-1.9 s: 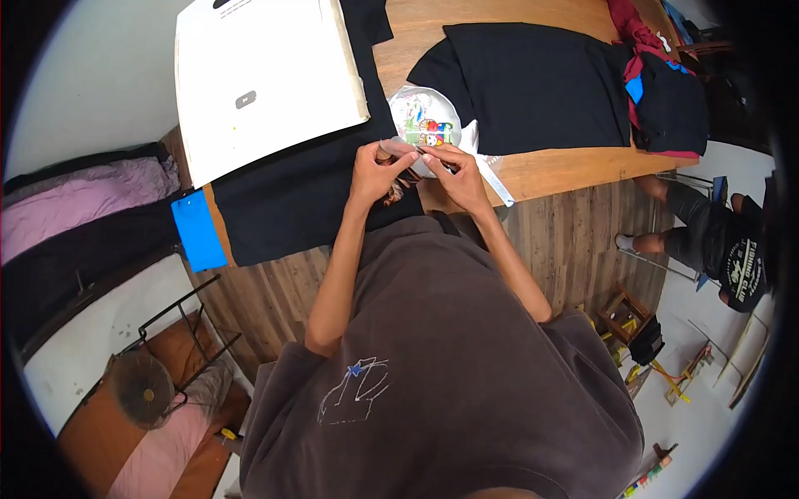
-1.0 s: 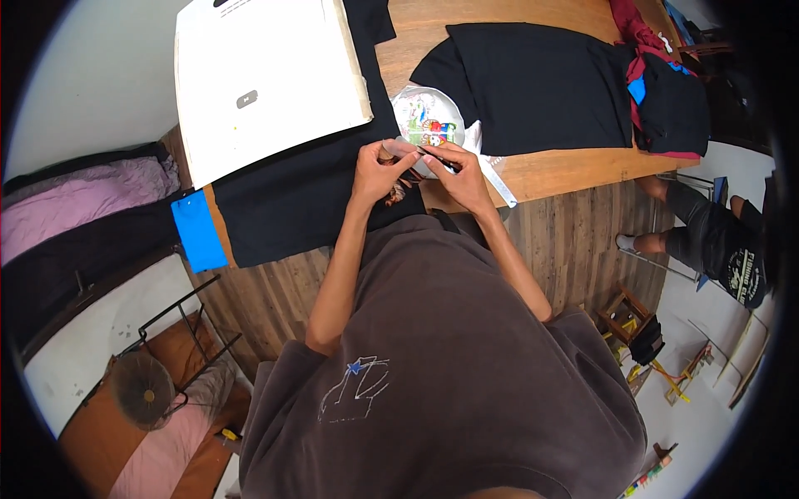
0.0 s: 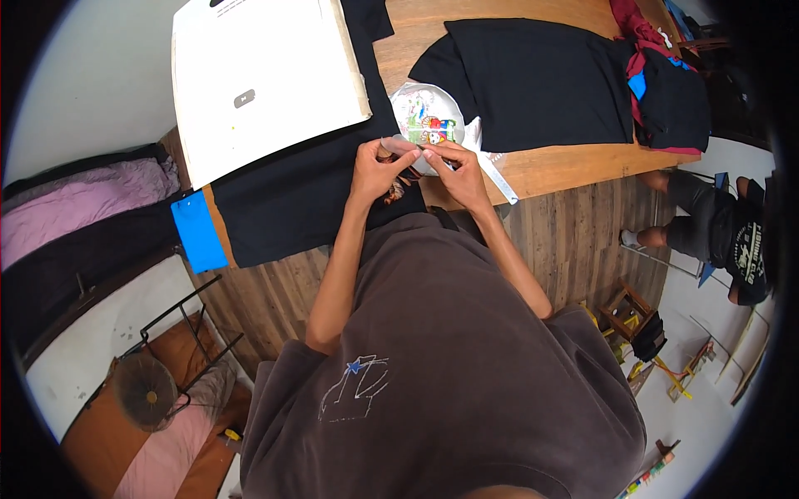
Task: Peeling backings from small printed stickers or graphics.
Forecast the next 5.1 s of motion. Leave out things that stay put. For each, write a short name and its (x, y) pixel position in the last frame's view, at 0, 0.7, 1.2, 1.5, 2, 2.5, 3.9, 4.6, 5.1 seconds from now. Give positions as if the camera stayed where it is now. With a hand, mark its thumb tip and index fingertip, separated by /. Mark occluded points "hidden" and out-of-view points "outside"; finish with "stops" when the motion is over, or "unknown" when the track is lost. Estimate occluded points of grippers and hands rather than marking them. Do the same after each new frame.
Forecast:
translucent printed transfer sheet: (399, 170) (399, 201) (390, 201) (370, 211) (356, 217) (385, 207) (396, 170) (398, 176) (400, 177)
black thread snips: (441, 157) (452, 133) (438, 110) (444, 124) (454, 135) (473, 146) (438, 137) (445, 146) (449, 153)
white plastic bag of colorful stickers: (428, 119) (428, 119) (423, 133) stops
left hand: (412, 152)/(410, 151) (408, 188)/(405, 187) (390, 176)/(387, 175) (369, 185)/(367, 183) (361, 196)/(361, 191) (393, 184)/(391, 179) (399, 144)/(398, 144) (408, 148)/(406, 150) (411, 149)/(410, 151)
right hand: (422, 153)/(417, 143) (429, 140)/(421, 143) (414, 118)/(424, 129) (419, 122)/(420, 138) (452, 105)/(420, 124) (443, 143)/(436, 162) (429, 134)/(416, 141) (422, 146)/(413, 137) (426, 150)/(416, 142)

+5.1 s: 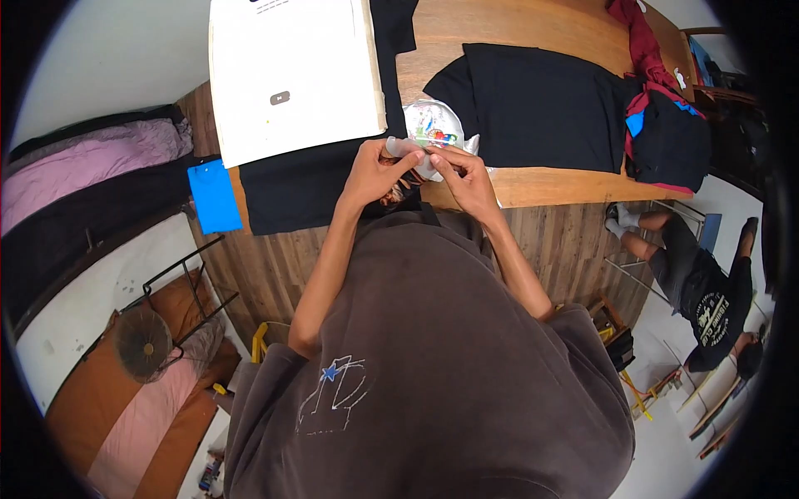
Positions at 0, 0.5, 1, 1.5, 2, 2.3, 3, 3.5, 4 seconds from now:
translucent printed transfer sheet: (403, 176) (405, 178) (406, 182) (402, 179) (401, 179) (403, 178) (411, 185) (415, 175) (427, 183)
black thread snips: (447, 162) (446, 164) (445, 165) (438, 154) (444, 144) (446, 145) (446, 168) (459, 145) hidden
left hand: (416, 154)/(415, 154) (417, 156)/(415, 157) (415, 161)/(414, 163) (412, 161)/(410, 163) (401, 169)/(406, 166) (402, 164)/(405, 163) (417, 166)/(415, 164) (416, 157)/(416, 158) (432, 159)/(421, 160)
right hand: (428, 158)/(421, 148) (425, 157)/(420, 148) (422, 156)/(416, 147) (426, 149)/(414, 149) (426, 140)/(419, 146) (441, 144)/(432, 150) (426, 164)/(418, 158) (440, 140)/(437, 139) (445, 108)/(448, 96)

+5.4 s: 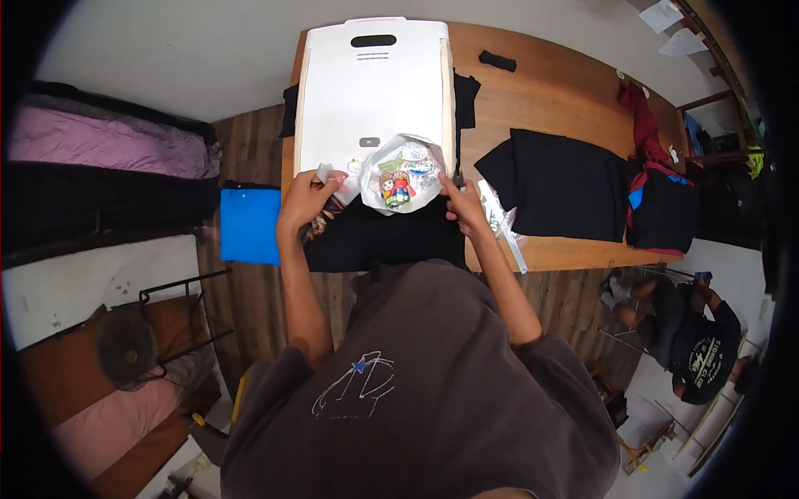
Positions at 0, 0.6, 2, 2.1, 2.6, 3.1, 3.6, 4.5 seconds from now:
translucent printed transfer sheet: (332, 197) (397, 215) (393, 218) (392, 219) (394, 219) (393, 221) stops
black thread snips: hidden (438, 193) (426, 203) stops
left hand: (337, 178)/(338, 177) (401, 198)/(404, 191) (397, 195)/(399, 195) (398, 195)/(398, 196) (397, 196)/(398, 196) (398, 199)/(398, 200) (398, 202)/(398, 204) (393, 197)/(395, 196)
right hand: (437, 173)/(446, 178) (413, 203)/(414, 195) (409, 201)/(405, 193) stops

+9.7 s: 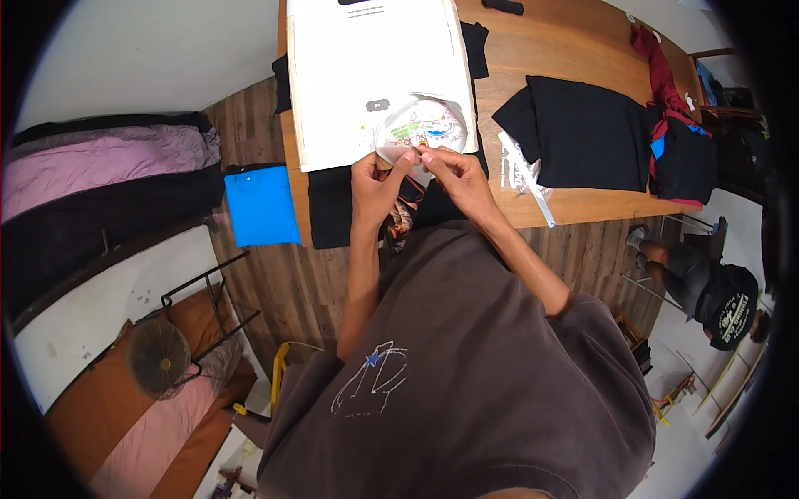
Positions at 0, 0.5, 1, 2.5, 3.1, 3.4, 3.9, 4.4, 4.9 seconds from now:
left hand: (405, 154)/(406, 149) (404, 155)/(404, 152) (406, 155)/(406, 154) (411, 157)/(414, 153) (411, 160)/(413, 159) (412, 160)/(412, 160) (413, 162)/(413, 162) (416, 165)/(416, 166) (402, 167)/(401, 175)
right hand: (420, 160)/(410, 152) (417, 162)/(409, 150) (416, 161)/(409, 150) (426, 163)/(418, 151) (423, 166)/(416, 154) (420, 166)/(415, 153) (421, 169)/(416, 154) (421, 170)/(417, 158) (417, 169)/(414, 169)

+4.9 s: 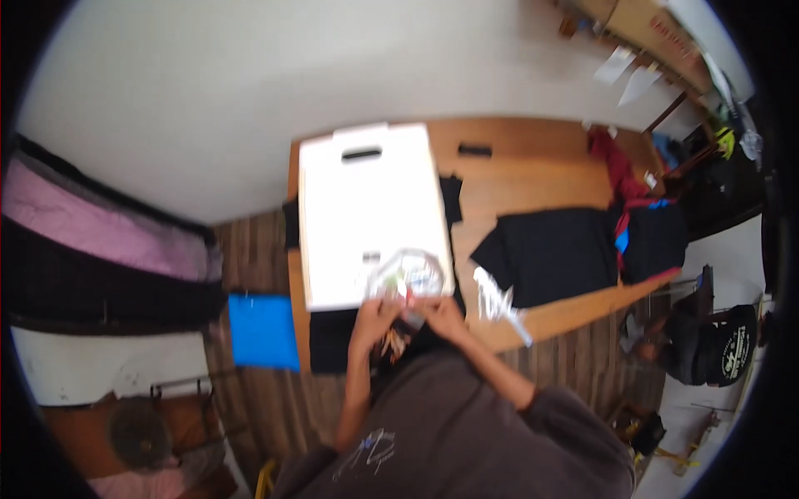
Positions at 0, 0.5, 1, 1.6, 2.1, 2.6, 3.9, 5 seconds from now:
translucent printed transfer sheet: (401, 332) (399, 309) (403, 311) (401, 311) (405, 320) (400, 310) stops
black thread snips: (428, 307) (425, 287) (428, 292) (429, 284) (438, 293) (427, 291) stops
left hand: (394, 302)/(393, 309) (393, 290)/(391, 288) (397, 290)/(389, 293) (394, 290)/(387, 296) (391, 289)/(392, 290) (395, 289)/(396, 286) unknown
right hand: (407, 304)/(404, 303) (402, 285)/(401, 281) (406, 289)/(406, 287) (412, 280)/(407, 288) (424, 288)/(417, 287) (410, 291)/(403, 277) (407, 293)/(404, 281) (405, 291)/(401, 285)

